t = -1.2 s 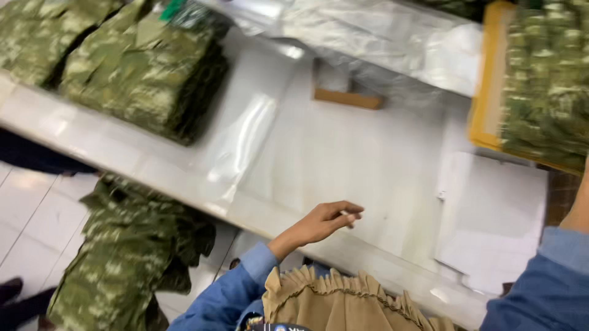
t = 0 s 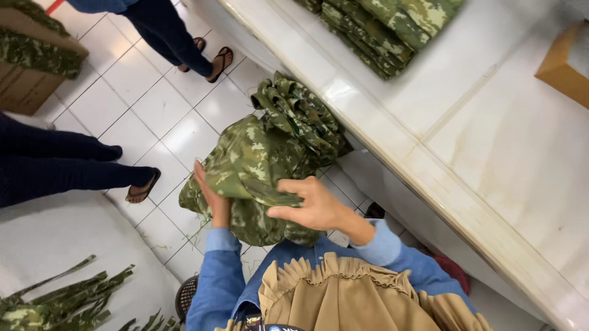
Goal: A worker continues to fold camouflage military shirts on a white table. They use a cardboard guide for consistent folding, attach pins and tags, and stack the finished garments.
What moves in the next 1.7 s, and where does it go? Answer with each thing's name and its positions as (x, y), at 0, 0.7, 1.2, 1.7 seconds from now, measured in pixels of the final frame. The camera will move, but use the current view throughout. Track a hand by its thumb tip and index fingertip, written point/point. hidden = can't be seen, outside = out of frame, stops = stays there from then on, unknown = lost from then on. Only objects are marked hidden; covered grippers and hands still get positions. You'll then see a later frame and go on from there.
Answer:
green camouflage long-sleeved shirt: (250, 175) (482, 223) (513, 190) (515, 185)
left hand: (216, 174)/(204, 161) (489, 92)/(469, 95) (523, 168)/(528, 152) (513, 167)/(513, 153)
right hand: (270, 212)/(282, 205) outside (547, 188)/(562, 184) (505, 185)/(502, 196)

